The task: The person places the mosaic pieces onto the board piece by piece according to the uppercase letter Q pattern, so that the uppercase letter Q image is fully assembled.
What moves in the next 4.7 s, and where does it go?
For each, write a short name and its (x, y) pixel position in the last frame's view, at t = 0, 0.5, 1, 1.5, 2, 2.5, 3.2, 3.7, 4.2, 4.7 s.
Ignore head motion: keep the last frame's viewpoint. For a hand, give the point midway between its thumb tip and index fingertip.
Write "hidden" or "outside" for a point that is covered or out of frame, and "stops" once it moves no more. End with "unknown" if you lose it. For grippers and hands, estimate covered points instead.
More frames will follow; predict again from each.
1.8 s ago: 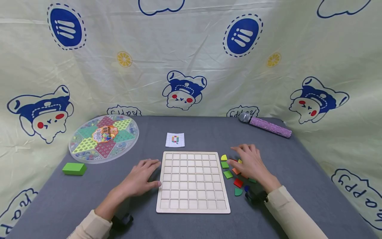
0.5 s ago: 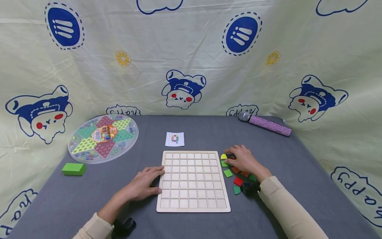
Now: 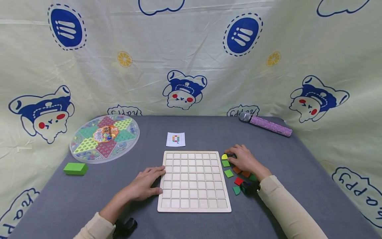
yellow quarter-circle mosaic piece: (224, 157) (224, 157) (225, 157) (224, 155) (211, 155) (195, 158) (185, 161) stops
right hand: (232, 154) (232, 155) (233, 155) (231, 154) (218, 155) (203, 158) (194, 160) stops

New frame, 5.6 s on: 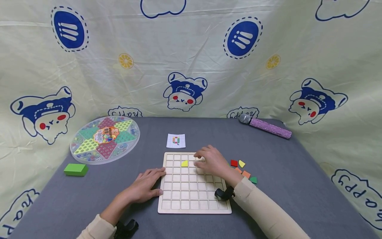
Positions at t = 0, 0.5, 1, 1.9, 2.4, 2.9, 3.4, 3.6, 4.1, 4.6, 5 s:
red square mosaic piece: (234, 163) (234, 163) (234, 163) (234, 163) (234, 163) (234, 163) (234, 162) (231, 160) (216, 159) (202, 160) (196, 160)
right hand: (201, 160) (218, 158) (232, 160) (237, 161) (241, 162) (242, 162) (241, 162) (238, 160) (224, 159) (210, 159) (204, 160)

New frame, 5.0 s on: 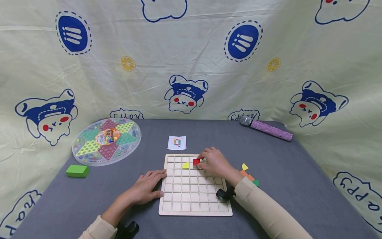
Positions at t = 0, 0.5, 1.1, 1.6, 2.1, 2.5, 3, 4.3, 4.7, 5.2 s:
right hand: (204, 162) (201, 164) (201, 165) (201, 165) (200, 165) (201, 165) (212, 162) (254, 163) (254, 163) (249, 164)

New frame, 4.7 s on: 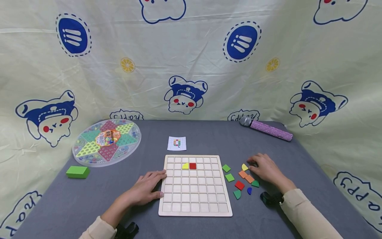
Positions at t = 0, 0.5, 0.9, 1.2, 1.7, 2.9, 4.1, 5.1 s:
yellow quarter-circle mosaic piece: (245, 167) (242, 167) (240, 166) (240, 165) (240, 165) (213, 166) (200, 165) (200, 166)
right hand: (254, 163) (249, 165) (246, 164) (244, 164) (245, 164) (218, 166) (205, 165) (205, 166)

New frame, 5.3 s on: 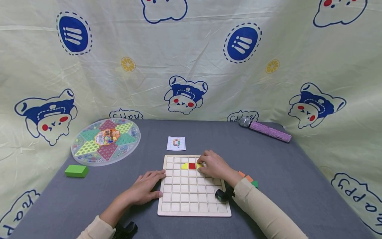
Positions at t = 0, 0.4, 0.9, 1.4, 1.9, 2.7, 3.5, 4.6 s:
right hand: (204, 166) (206, 165) (215, 165) (226, 171) (233, 168) (232, 167) stops

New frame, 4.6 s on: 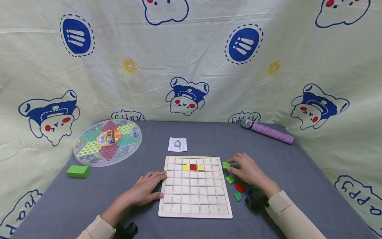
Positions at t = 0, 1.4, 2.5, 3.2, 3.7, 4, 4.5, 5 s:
light green square mosaic piece: (226, 165) (204, 171) (201, 174) stops
right hand: (233, 165) (211, 171) (209, 174) (208, 174) (211, 170) (216, 167) (227, 169) (233, 176)

